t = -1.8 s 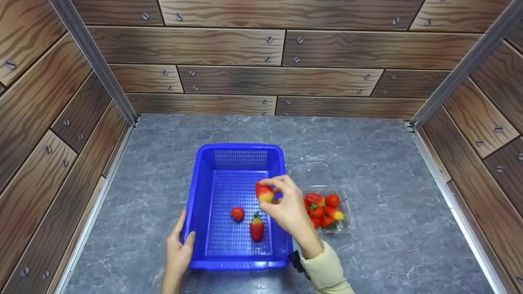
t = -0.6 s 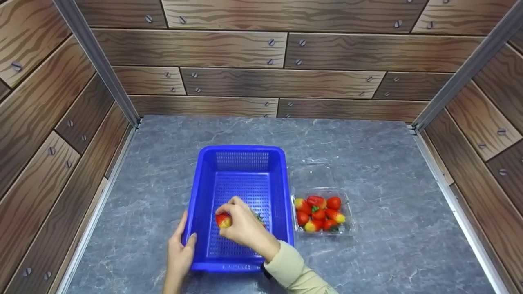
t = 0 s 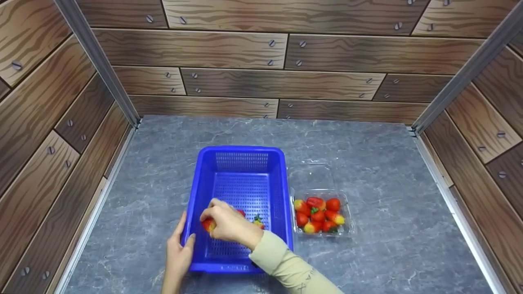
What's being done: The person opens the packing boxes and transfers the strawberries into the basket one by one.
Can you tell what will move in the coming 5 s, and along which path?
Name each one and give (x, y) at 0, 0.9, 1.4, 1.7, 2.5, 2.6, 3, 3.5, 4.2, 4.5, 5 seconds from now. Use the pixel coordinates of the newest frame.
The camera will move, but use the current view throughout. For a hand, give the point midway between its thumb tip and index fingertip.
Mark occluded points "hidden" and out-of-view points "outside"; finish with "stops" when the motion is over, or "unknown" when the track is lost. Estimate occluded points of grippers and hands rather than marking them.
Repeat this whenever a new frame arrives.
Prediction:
red strawberry with yellow end: (209, 225) (213, 239) stops
right hand: (218, 228) (218, 241) (219, 233) (217, 228) (228, 207) (230, 206) (248, 193) (283, 185) (312, 195) (319, 201) (319, 205)

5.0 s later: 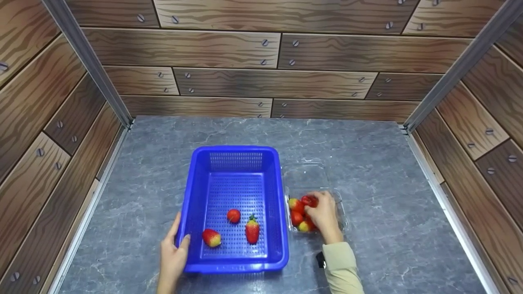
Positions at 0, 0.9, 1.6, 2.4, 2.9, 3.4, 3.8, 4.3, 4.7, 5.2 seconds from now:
long red strawberry with yellow end: (310, 200) (311, 199) (310, 199) (302, 191) (280, 187) (258, 186) (243, 189) (225, 193) (215, 200) (215, 209)
right hand: (313, 204) (312, 207) (312, 204) (304, 195) (285, 191) (265, 190) (251, 194) (234, 198) (226, 205) (226, 213)

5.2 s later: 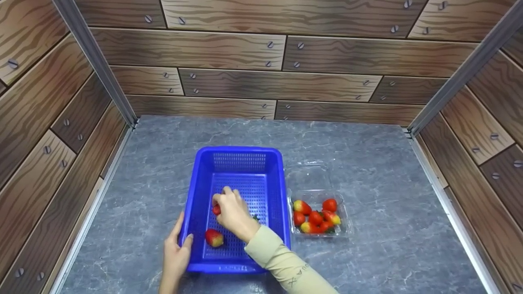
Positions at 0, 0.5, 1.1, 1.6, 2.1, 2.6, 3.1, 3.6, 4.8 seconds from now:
long red strawberry with yellow end: (218, 209) (217, 218) (220, 219) stops
right hand: (229, 213) (229, 221) (230, 222) (231, 219) (236, 208) (261, 193) (303, 197) (309, 213) (303, 220)

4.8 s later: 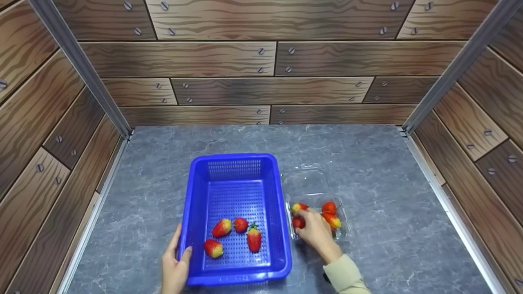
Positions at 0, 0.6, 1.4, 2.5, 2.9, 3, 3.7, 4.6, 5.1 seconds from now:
small red strawberry: (298, 222) (301, 218) (289, 208) (247, 246) (246, 254) (246, 256) stops
right hand: (303, 225) (304, 220) (290, 211) (254, 249) (257, 258) (256, 258) (252, 257) (261, 233) (288, 209)

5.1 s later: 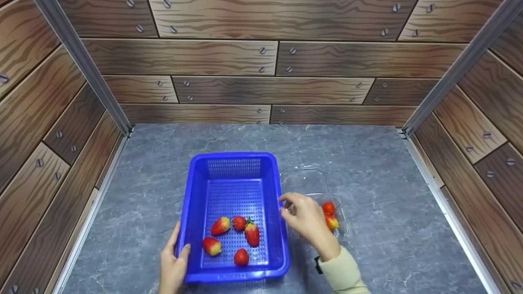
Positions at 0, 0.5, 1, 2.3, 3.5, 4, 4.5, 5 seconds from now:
red strawberry with yellow end: (300, 210) (300, 210) (299, 214) (300, 210) (283, 195) (265, 194) (246, 195) (239, 195)
right hand: (287, 208) (302, 208) (303, 216) (304, 211) (285, 196) (267, 196) (251, 198) (246, 199)

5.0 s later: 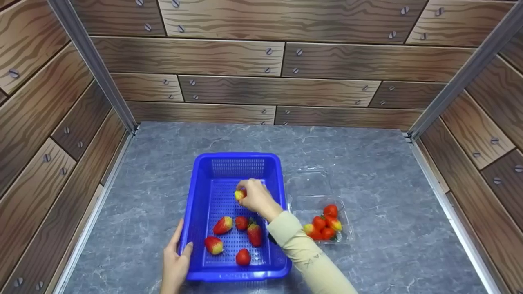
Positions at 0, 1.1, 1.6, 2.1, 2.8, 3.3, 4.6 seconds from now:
red strawberry with yellow end: (242, 195) (243, 204) stops
right hand: (249, 199) (249, 206) (249, 197) (256, 185) (287, 183) (312, 193) (316, 218)

